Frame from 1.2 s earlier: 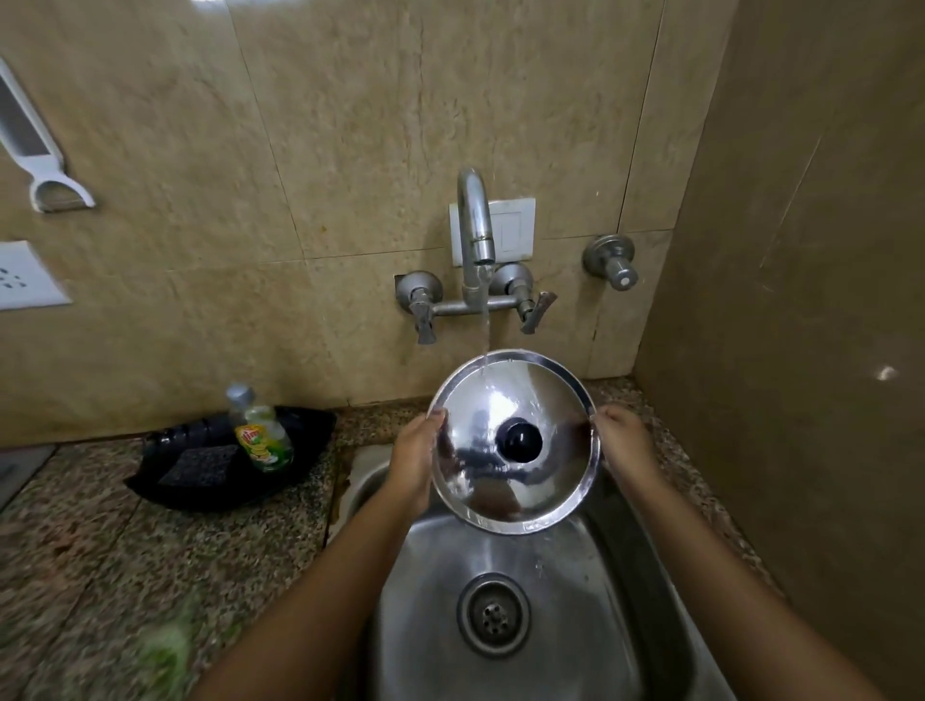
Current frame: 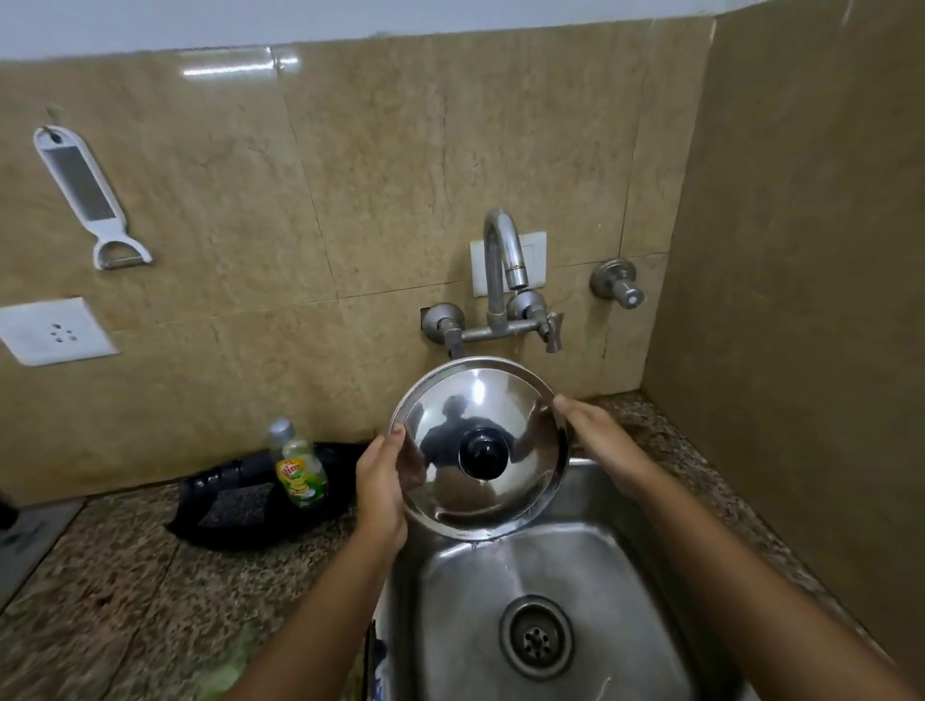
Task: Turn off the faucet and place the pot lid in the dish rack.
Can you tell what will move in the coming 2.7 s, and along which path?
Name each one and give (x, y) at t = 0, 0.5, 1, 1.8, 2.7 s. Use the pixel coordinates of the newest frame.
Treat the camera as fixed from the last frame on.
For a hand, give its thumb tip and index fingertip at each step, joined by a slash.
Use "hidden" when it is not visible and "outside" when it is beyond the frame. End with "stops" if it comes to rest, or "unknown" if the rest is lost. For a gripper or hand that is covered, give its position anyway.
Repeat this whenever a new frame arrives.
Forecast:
steel pot lid with black knob: (480, 448) (527, 453) (356, 445) outside outside
left hand: (399, 429)/(415, 427) (436, 476)/(461, 471) (230, 480)/(249, 463) outside outside
right hand: (553, 399)/(535, 409) (603, 416)/(580, 417) (444, 411)/(436, 427) outside outside

